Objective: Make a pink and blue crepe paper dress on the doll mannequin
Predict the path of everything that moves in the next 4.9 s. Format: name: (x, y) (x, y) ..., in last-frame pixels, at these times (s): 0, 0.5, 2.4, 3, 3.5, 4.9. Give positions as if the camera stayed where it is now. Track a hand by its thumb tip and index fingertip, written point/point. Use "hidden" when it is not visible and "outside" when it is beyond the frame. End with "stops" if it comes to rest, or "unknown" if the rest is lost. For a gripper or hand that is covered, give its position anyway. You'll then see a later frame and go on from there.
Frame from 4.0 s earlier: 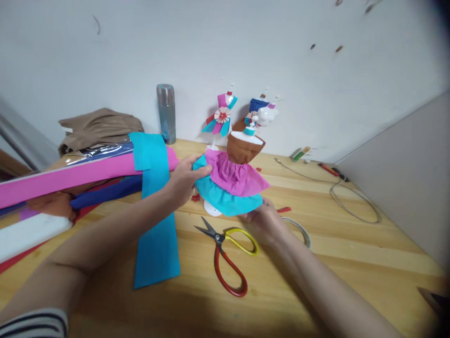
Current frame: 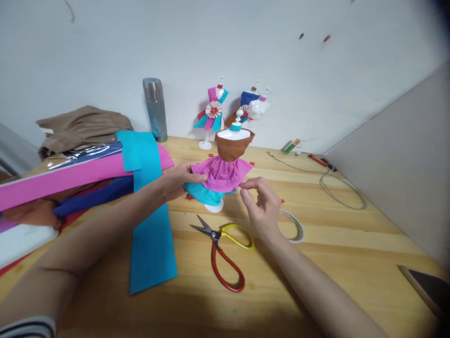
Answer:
doll mannequin in brown, pink and blue paper dress: (224, 171) (224, 171) (223, 170) (222, 169) (235, 162) (238, 161)
left hand: (211, 178)/(213, 178) (211, 180)/(213, 180) (195, 172)/(200, 171) (203, 165)/(206, 167) (194, 154)/(208, 163) (218, 170)/(211, 178)
right hand: (240, 190)/(240, 188) (239, 176)/(241, 168) (233, 167)/(230, 169) (222, 168)/(222, 152) (248, 145)/(249, 142) (253, 141)/(255, 141)

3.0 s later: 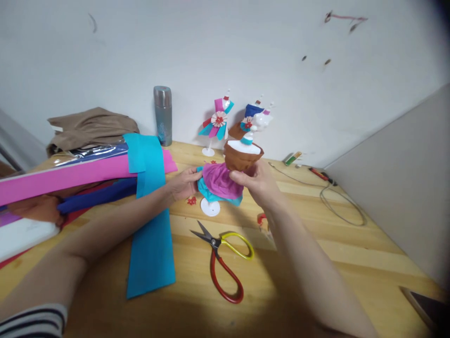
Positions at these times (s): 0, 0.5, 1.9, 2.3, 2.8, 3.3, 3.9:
doll mannequin in brown, pink and blue paper dress: (227, 177) (240, 171) (243, 169) (245, 168) (237, 170) (234, 173) (233, 178)
left hand: (208, 171)/(210, 173) (200, 160)/(213, 169) (224, 177)/(216, 185) (224, 175)/(226, 175) (214, 162)/(221, 167) unknown
right hand: (227, 175)/(229, 160) (254, 155)/(255, 152) (258, 151)/(260, 151) (261, 152)/(266, 152) (252, 158)/(256, 159) (248, 156)/(248, 158) (257, 164)/(252, 162)

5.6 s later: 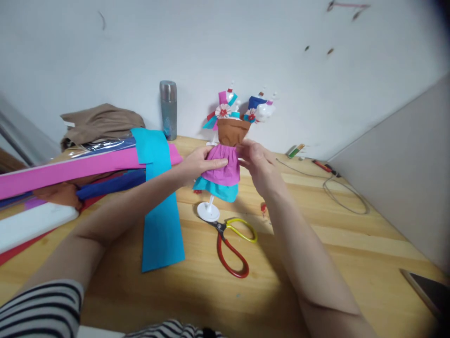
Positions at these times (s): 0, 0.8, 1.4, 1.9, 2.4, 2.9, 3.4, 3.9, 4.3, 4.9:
doll mannequin in brown, pink and blue paper dress: (224, 161) (216, 155) (216, 156) (209, 149) (216, 156) (249, 161) (267, 153) (268, 153) (260, 158) (252, 163)
left hand: (232, 163)/(231, 156) (217, 151)/(222, 147) (214, 153)/(222, 150) (207, 146)/(214, 139) (219, 154)/(222, 149) (231, 162)/(223, 158) (237, 164)/(231, 166) (235, 168)/(234, 172) (233, 171)/(231, 167) (231, 187)/(236, 190)

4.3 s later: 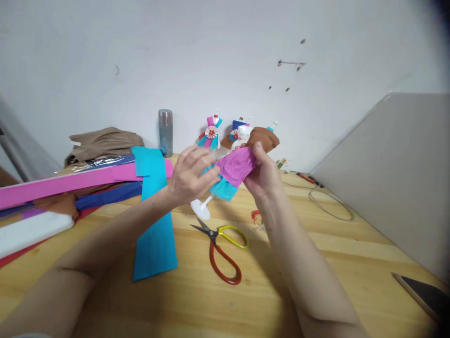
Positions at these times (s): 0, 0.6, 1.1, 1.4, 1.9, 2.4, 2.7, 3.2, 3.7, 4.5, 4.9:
doll mannequin in brown, pink and blue paper dress: (239, 164) (233, 168) (235, 169) (235, 167) (233, 169) (234, 168) (234, 168) (229, 169) (227, 169) (225, 171) (224, 173)
left hand: (218, 176)/(217, 172) (218, 190)/(222, 192) (227, 189)/(218, 193) (225, 173)/(214, 187) (223, 172)/(206, 186) (227, 182)/(211, 192) (229, 186)/(218, 193) (222, 189)/(217, 196) (221, 185)/(213, 194) (220, 184)/(213, 193) (215, 188)/(208, 194)
right hand: (254, 138)/(248, 143) (245, 141)/(237, 148) (249, 141)/(243, 144) (247, 142)/(243, 145) (245, 143)/(240, 147) (245, 143)/(242, 146) (246, 143)/(243, 145) (240, 147)/(239, 147) (239, 147)/(237, 148) (235, 149)/(234, 150) (226, 157)/(231, 150)

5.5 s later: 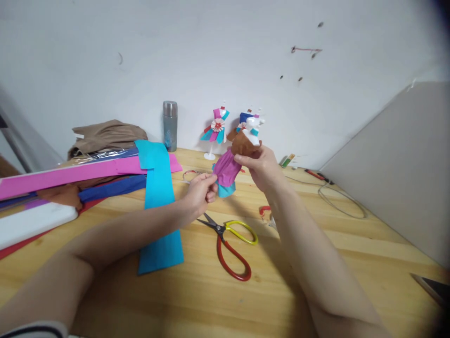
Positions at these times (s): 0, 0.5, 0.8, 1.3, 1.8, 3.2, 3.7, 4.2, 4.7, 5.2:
doll mannequin in brown, pink and blue paper dress: (229, 166) (232, 167) (232, 166) (232, 165) (230, 167) (231, 166) (218, 170) (196, 152) (203, 162) (206, 162)
left hand: (220, 174)/(211, 182) (226, 176)/(216, 185) (222, 177)/(215, 186) (222, 178)/(222, 190) (223, 179)/(217, 187) (223, 180)/(208, 192) (231, 157)/(225, 150) (202, 122)/(201, 131) (213, 148)/(211, 148) (205, 160)/(194, 167)
right hand: (232, 157)/(238, 148) (235, 152)/(239, 145) (235, 152)/(239, 144) (236, 150)/(240, 146) (233, 152)/(237, 147) (232, 151)/(238, 146) (209, 165)/(216, 148) (197, 177)/(204, 172) (202, 175)/(208, 176) (203, 173)/(208, 175)

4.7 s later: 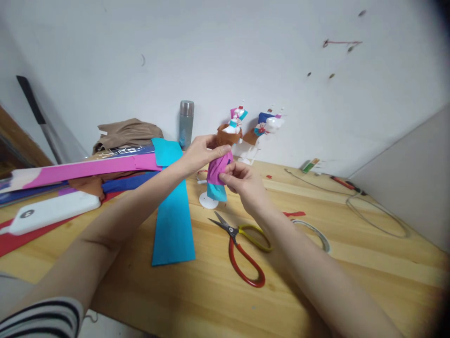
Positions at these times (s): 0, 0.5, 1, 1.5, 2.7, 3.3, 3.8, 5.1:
left hand: (231, 148)/(229, 147) (222, 159)/(211, 166) (223, 175)/(215, 181) (213, 171)/(212, 179) (213, 173)/(207, 174) (208, 171)/(200, 173) (211, 170)/(203, 176) (201, 168)/(200, 173)
right hand: (219, 174)/(224, 176) (220, 172)/(224, 174) (218, 179)/(214, 181) (217, 175)/(222, 180) (220, 175)/(224, 185) (221, 177)/(225, 185) (219, 178)/(224, 187) (223, 176)/(226, 184)

